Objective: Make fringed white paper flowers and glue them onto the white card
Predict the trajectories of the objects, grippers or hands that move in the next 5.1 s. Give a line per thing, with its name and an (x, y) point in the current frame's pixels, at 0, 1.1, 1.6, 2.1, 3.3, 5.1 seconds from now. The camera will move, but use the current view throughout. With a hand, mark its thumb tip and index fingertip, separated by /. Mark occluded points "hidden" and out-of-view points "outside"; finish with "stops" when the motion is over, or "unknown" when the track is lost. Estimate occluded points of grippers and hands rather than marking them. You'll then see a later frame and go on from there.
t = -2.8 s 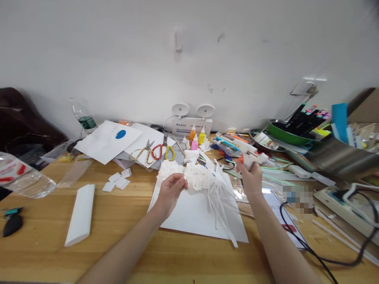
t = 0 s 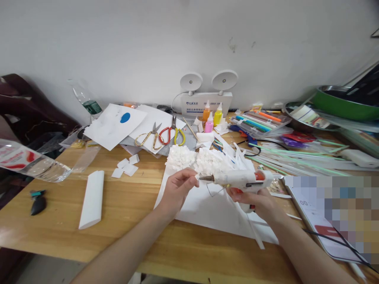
white hot glue gun: (242, 179) (242, 179) (242, 179) (262, 161) (253, 141) (253, 141)
small white paper flower: (197, 178) (197, 178) (197, 177) (194, 176) (182, 172) hidden
left hand: (195, 177)/(196, 181) (196, 177)/(197, 181) (195, 177)/(196, 179) (191, 176)/(193, 179) (179, 175)/(180, 176) unknown
right hand: (233, 195)/(237, 196) (233, 196)/(240, 198) (234, 195)/(239, 197) (245, 168)/(244, 166) (222, 168)/(225, 177) (219, 179)/(223, 188)

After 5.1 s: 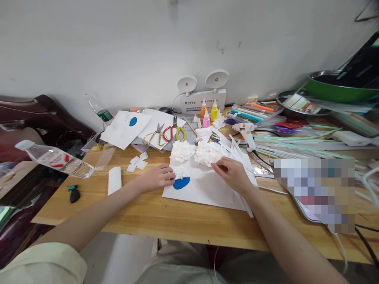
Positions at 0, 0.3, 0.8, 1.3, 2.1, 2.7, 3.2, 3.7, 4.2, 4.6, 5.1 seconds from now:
fringed white paper strip: hidden hidden hidden hidden hidden hidden (234, 167) (236, 168) (222, 179) (224, 183) (218, 181)
right hand: (213, 164)/(218, 172) (214, 165)/(218, 172) (213, 165)/(218, 173) (213, 165)/(217, 172) (239, 151)/(238, 159) (235, 178)/(236, 178) (230, 163)/(228, 164) (248, 173)/(241, 168) (230, 181)/(222, 178) (233, 177)/(227, 180) (235, 182)/(232, 183)

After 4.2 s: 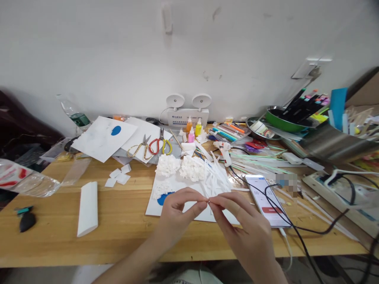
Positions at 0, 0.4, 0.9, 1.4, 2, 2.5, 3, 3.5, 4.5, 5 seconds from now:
fringed white paper strip: (209, 202) (210, 204) (204, 201) (204, 174) (189, 178) stops
left hand: (206, 204)/(209, 204) (208, 209)/(212, 204) (189, 197)/(185, 211) (200, 175)/(201, 179) (186, 180)/(188, 181) (185, 180)/(188, 182) (187, 181)/(191, 181) stops
right hand: (216, 203)/(210, 202) (217, 199)/(213, 202) (218, 203)/(216, 204) (210, 168)/(209, 168) (193, 179)/(191, 178) stops

